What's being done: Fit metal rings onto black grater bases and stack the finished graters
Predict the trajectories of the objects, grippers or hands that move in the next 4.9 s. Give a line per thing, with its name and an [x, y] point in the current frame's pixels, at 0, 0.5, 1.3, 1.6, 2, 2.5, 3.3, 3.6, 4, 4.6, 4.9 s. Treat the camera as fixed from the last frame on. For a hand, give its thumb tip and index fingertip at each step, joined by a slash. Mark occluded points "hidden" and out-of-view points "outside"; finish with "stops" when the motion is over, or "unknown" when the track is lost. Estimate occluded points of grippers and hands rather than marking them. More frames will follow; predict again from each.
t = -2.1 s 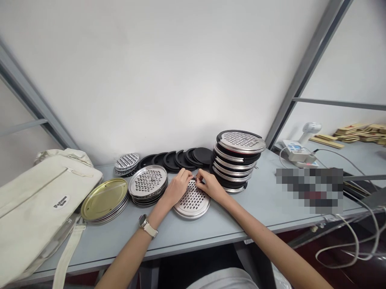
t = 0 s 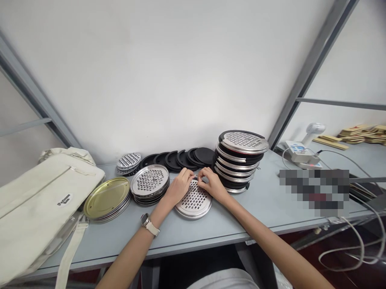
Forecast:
right hand: [201, 181]/[201, 182] [201, 180]/[201, 181] [200, 179]/[200, 179] [199, 178]/[200, 179] [199, 179]/[200, 179] [199, 179]/[199, 179] [199, 180]/[199, 181] [199, 180]/[198, 181] [198, 175]/[197, 177] stops

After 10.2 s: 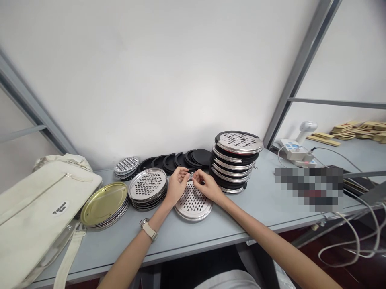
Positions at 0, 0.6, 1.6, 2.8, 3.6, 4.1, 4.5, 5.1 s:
round metal grater with black base: [194, 201] [194, 201] [192, 208] [201, 207] [201, 209] [199, 210] [197, 211] [191, 214]
small metal ring: [191, 176] [198, 174] [210, 179] [213, 183] [201, 194] [203, 197] [205, 197] [194, 192]
left hand: [189, 174]/[188, 171] [186, 173]/[187, 173] [200, 233]/[205, 203] [186, 194]/[184, 191] [187, 208]/[179, 193] [205, 224]/[204, 206] [199, 229]/[206, 209] [187, 213]/[195, 202]
right hand: [194, 180]/[194, 181] [200, 172]/[201, 176] [211, 184]/[209, 177] [214, 187]/[212, 181] [209, 193]/[206, 197] [210, 199]/[204, 202] [209, 200]/[205, 203] [198, 192]/[197, 194]

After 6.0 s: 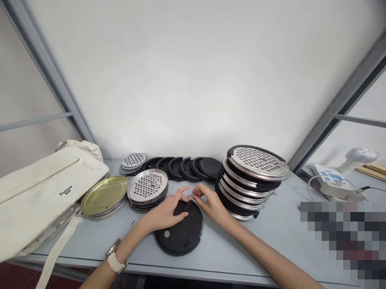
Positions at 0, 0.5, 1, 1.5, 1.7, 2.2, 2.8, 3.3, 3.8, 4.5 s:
left hand: [186, 215]/[190, 189] [190, 214]/[190, 201] [186, 213]/[191, 200] [186, 212]/[194, 203] [186, 211]/[194, 203] [185, 211]/[190, 204] [186, 211]/[190, 206] [186, 211]/[189, 197] [187, 213]/[193, 204] [186, 212]/[191, 205]
right hand: [195, 196]/[195, 197] [195, 201]/[194, 201] [197, 206]/[192, 202] [200, 212]/[192, 208] [199, 213]/[192, 208] [196, 205]/[195, 202] [192, 200]/[191, 202] [192, 202]/[193, 204] [192, 203]/[195, 203] [189, 199]/[189, 200]

